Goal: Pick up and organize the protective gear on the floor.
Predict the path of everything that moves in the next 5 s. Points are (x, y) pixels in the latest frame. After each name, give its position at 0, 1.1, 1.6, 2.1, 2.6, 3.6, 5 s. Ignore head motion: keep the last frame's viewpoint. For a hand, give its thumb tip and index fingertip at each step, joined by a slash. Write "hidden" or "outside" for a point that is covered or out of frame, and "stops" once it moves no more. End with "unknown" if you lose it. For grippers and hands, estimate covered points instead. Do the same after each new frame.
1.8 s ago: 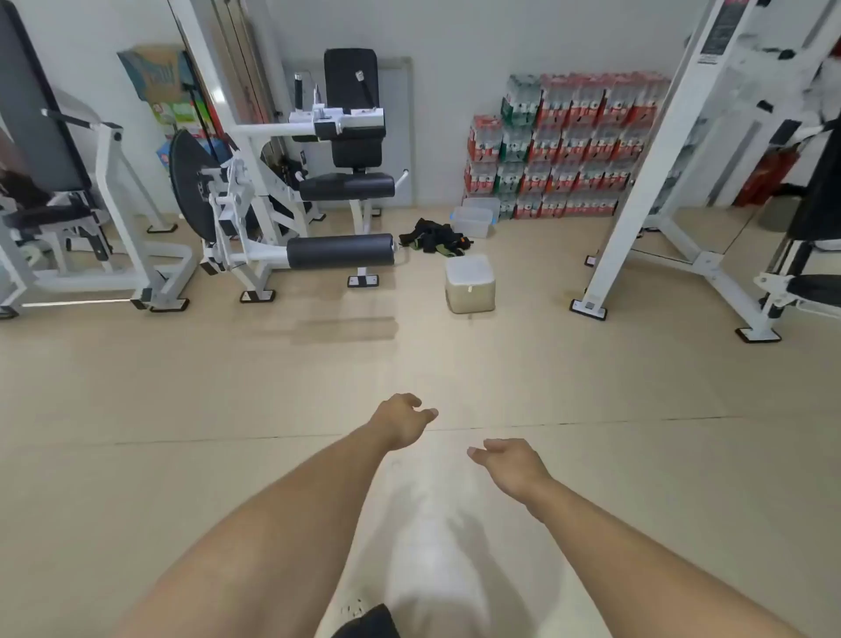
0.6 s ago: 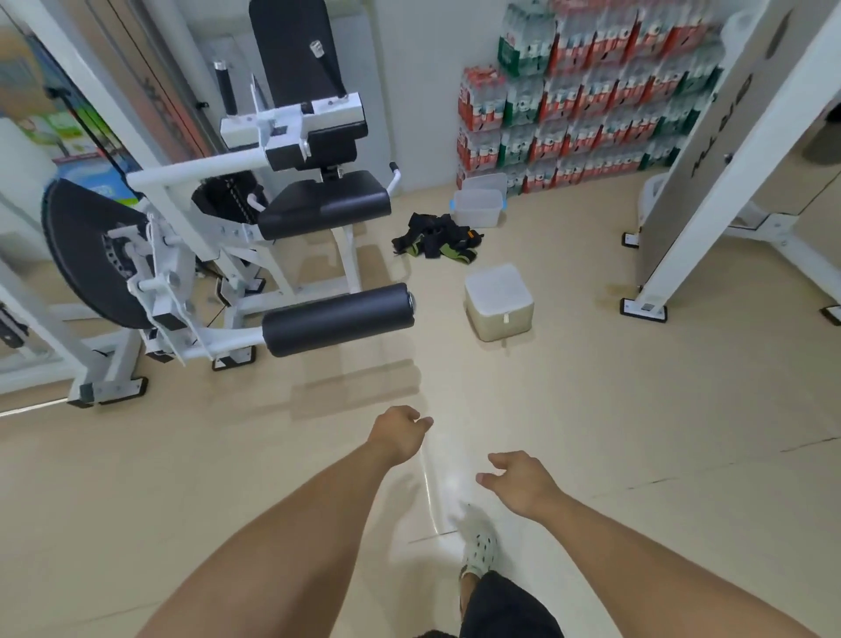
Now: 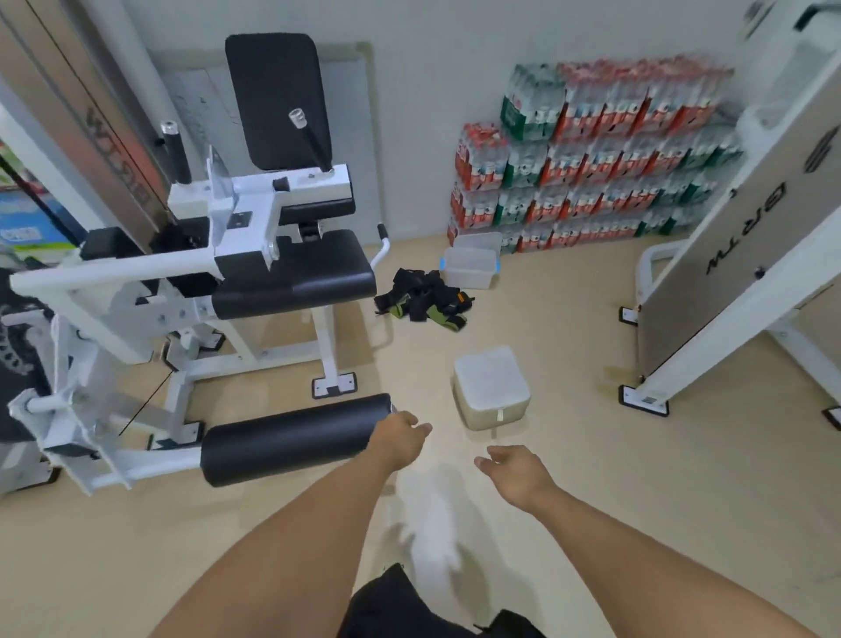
black BOKEERSI wrist wrap: hidden hidden hidden (394, 292) (394, 292) (398, 290) (421, 274)
left hand: (429, 426)/(416, 428) (481, 234)/(466, 241) (444, 199)/(436, 209) (438, 192)/(431, 201) (451, 170)/(451, 169) (423, 266)/(421, 265) (430, 255)/(419, 233)
right hand: (477, 457)/(489, 448) (511, 253)/(517, 259) (472, 206)/(477, 209) (467, 194)/(470, 197) (475, 186)/(476, 193) (418, 274)/(415, 270) (445, 262)/(438, 259)

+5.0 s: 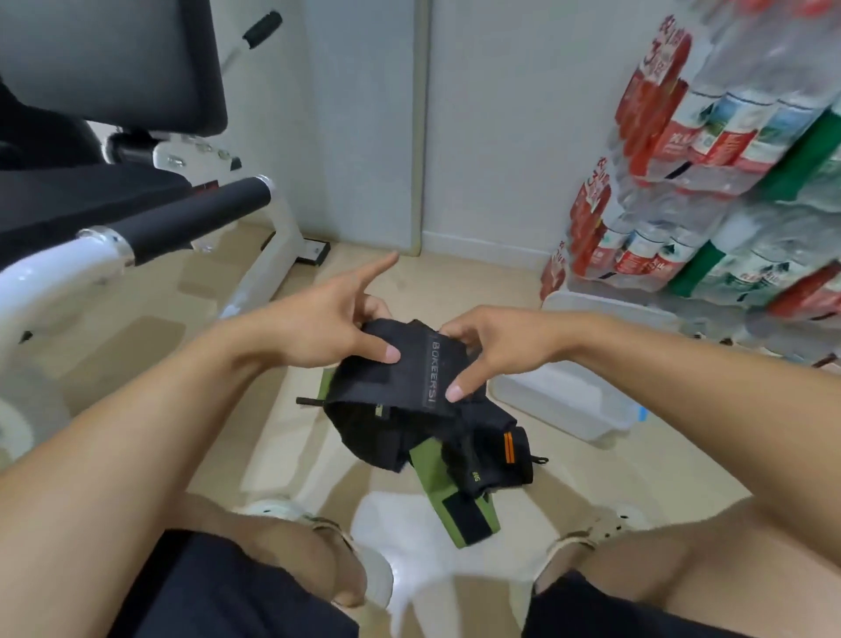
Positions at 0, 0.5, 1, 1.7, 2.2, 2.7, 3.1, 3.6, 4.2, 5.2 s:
black BOKEERSI wrist wrap: (401, 372) (377, 330) (392, 367) (393, 358) (377, 351) (365, 358) (372, 362) (376, 360) (388, 346) (364, 374)
plain black wrist wrap: (453, 375) (477, 343) (482, 351) (468, 351) (500, 328) (507, 286) (499, 293) (488, 302) (476, 293) (460, 435)
left hand: (394, 357)/(395, 252) (370, 306)/(359, 227) (454, 319)/(436, 246) (443, 300)/(422, 238) (397, 270)/(353, 219) (376, 258)/(322, 212) (391, 272)/(339, 224) (401, 276)/(368, 239) (417, 265)/(403, 236) (357, 294)/(335, 265)
right hand: (454, 399)/(435, 370) (467, 326)/(470, 314) (452, 302)/(444, 283) (440, 330)/(437, 284) (514, 284)/(506, 284) (596, 194)/(587, 183) (552, 217)/(546, 204) (523, 245)/(525, 229) (492, 252)/(495, 253) (421, 356)/(414, 337)

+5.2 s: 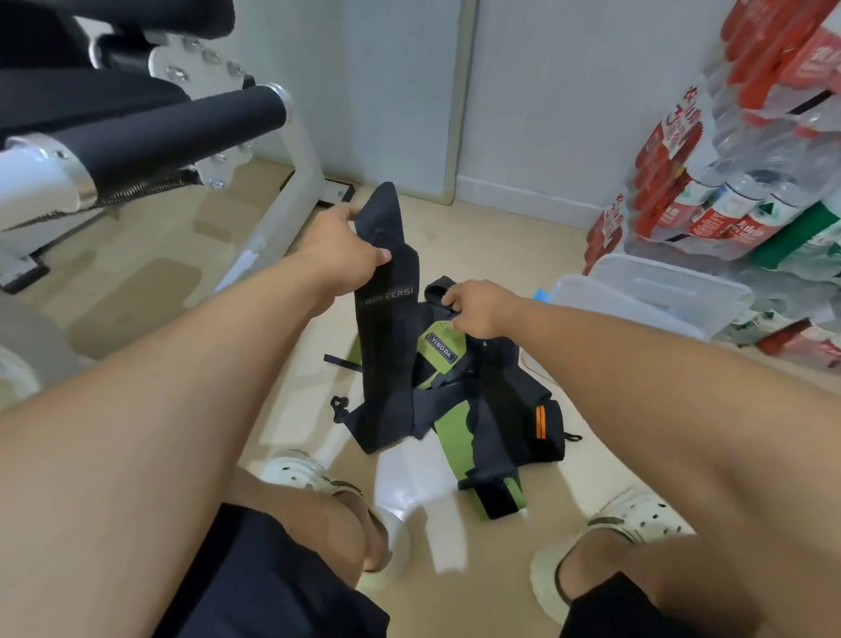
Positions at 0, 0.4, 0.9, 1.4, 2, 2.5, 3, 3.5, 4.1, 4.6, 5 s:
black BOKEERSI wrist wrap: (389, 335) (378, 330) (395, 340) (400, 327) (438, 312) (410, 339) (397, 331) (395, 336) (417, 332) (392, 338) (411, 340)
plain black wrist wrap: (497, 414) (494, 426) (494, 426) (494, 426) (516, 338) (478, 303) (477, 291) (559, 329) (578, 182) (490, 379) (484, 368)
green wrist guard: (440, 349) (430, 356) (437, 351) (447, 353) (497, 276) (461, 257) (430, 273) (438, 285) (438, 392) stops
left hand: (389, 248)/(364, 211) (372, 250)/(349, 214) (396, 277)/(380, 243) (408, 249)/(383, 207) (451, 217)/(417, 163) (457, 220)/(428, 175) (430, 238)/(368, 165) (429, 229)/(368, 185) (432, 227)/(399, 179) (395, 247)/(368, 210) (414, 251)/(406, 222)
right hand: (455, 322)/(447, 299) (449, 364)/(450, 325) (458, 337)/(436, 302) (485, 336)/(482, 337) (518, 241)/(536, 227) (467, 277)/(485, 204) (517, 261)/(515, 220) (596, 259)/(576, 210) (659, 71)/(675, 51) (532, 425)/(533, 413) (511, 399)/(520, 378)

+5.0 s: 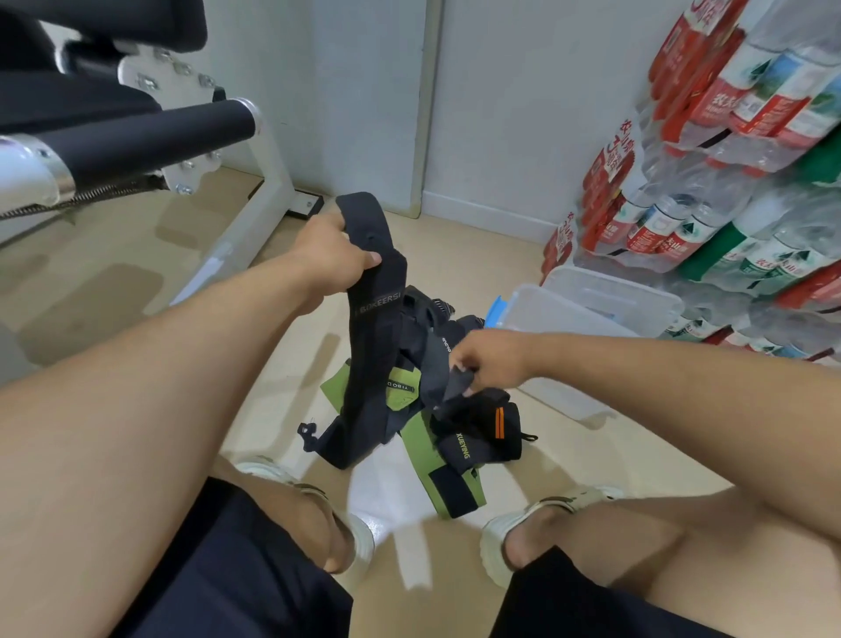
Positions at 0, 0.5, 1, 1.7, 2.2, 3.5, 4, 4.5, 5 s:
black BOKEERSI wrist wrap: (373, 339) (370, 337) (368, 338) (387, 341) (410, 312) (395, 268) (358, 326) (310, 337) (329, 337)
plain black wrist wrap: (443, 368) (475, 269) (463, 347) (478, 353) (470, 385) (470, 385) hidden hidden hidden
green wrist guard: (398, 388) (398, 388) (398, 388) (398, 388) (398, 388) (398, 388) (398, 388) (370, 373) (391, 361)
left hand: (376, 257)/(369, 230) (372, 252)/(372, 228) (369, 250)/(368, 225) (393, 260)/(397, 236) (427, 227)/(409, 209) (356, 200)/(287, 146) (343, 285)/(369, 265) (292, 288)/(313, 277) (311, 295)/(323, 285)
right hand: (467, 396)/(475, 376) (513, 235)/(512, 230) (496, 355)/(487, 350) (499, 317)/(493, 302) (448, 247)/(447, 248) (435, 324)/(432, 307) (461, 393)/(455, 373) (405, 366)/(416, 376) (440, 346)/(438, 356)

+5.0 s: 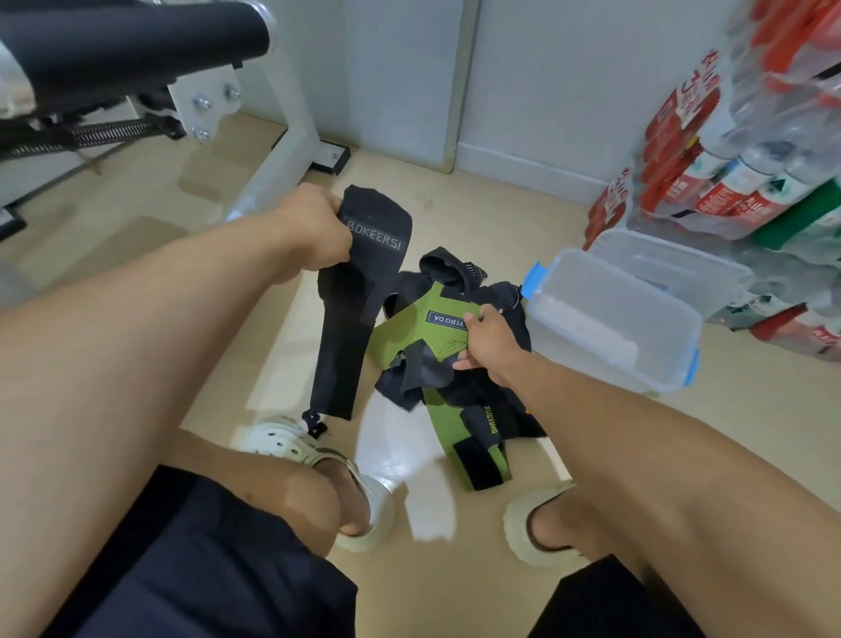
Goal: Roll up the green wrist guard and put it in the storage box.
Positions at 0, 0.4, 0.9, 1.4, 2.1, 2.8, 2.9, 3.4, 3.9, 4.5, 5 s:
black BOKEERSI wrist wrap: (352, 300) (365, 308) (360, 377) stops
green wrist guard: (420, 329) (439, 312) (413, 275) (413, 269) (431, 277) (432, 236) (452, 236) (536, 174) (537, 164) (499, 247) (626, 129)
green wrist guard: (468, 441) (468, 441) (468, 441) (468, 441) (452, 430) (566, 201) (578, 236) (600, 254) (577, 269) (563, 268) (554, 220)
left hand: (334, 252)/(347, 242) (350, 252)/(367, 242) (414, 280)/(412, 227) (397, 228)/(411, 236) (422, 243)/(421, 233) (420, 159)/(439, 139) (436, 159)/(456, 134) (561, 131)/(513, 90) (482, 152)/(507, 152) (486, 160)/(451, 157) (532, 237)/(527, 248)
right hand: (472, 314)/(469, 324) (493, 290)/(488, 299) (453, 258)/(440, 248) (462, 218)/(455, 243) (467, 457)/(489, 450) (547, 174)/(542, 155) (548, 167)/(548, 128) (542, 124)/(530, 152) (517, 164)/(516, 150) (554, 160)/(547, 183) (590, 142)/(585, 165)

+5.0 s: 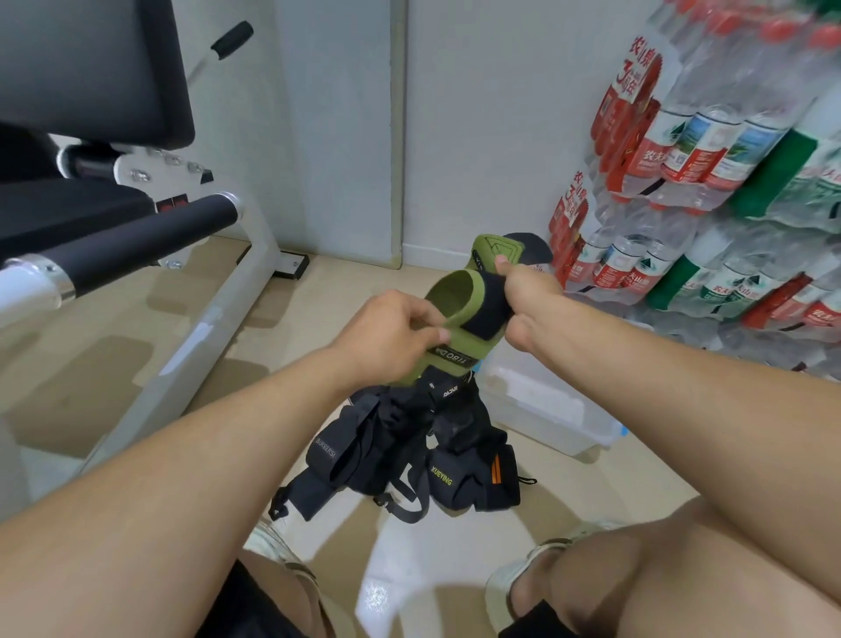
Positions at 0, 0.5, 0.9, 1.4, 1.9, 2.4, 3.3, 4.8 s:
green wrist guard: (497, 257) (472, 345) (501, 422) (487, 410) (497, 391) (499, 409) (497, 415) (455, 389)
green wrist guard: (457, 322) (395, 365) (379, 415) (396, 373) (403, 330) (411, 334) (395, 349) (405, 339)
left hand: (450, 332)/(447, 341) (410, 296)/(403, 321) (440, 300)/(429, 337) (390, 246)/(392, 272) (398, 284)/(398, 288) (403, 292)/(377, 260) (382, 281)/(352, 224) (422, 329)/(364, 249)
right hand: (488, 254)/(491, 269) (457, 303)/(458, 301) (435, 368)/(414, 334) (427, 314)/(422, 319) (459, 285)/(459, 283) (445, 286)/(439, 291) (440, 267)/(441, 297) (449, 288)/(442, 296)

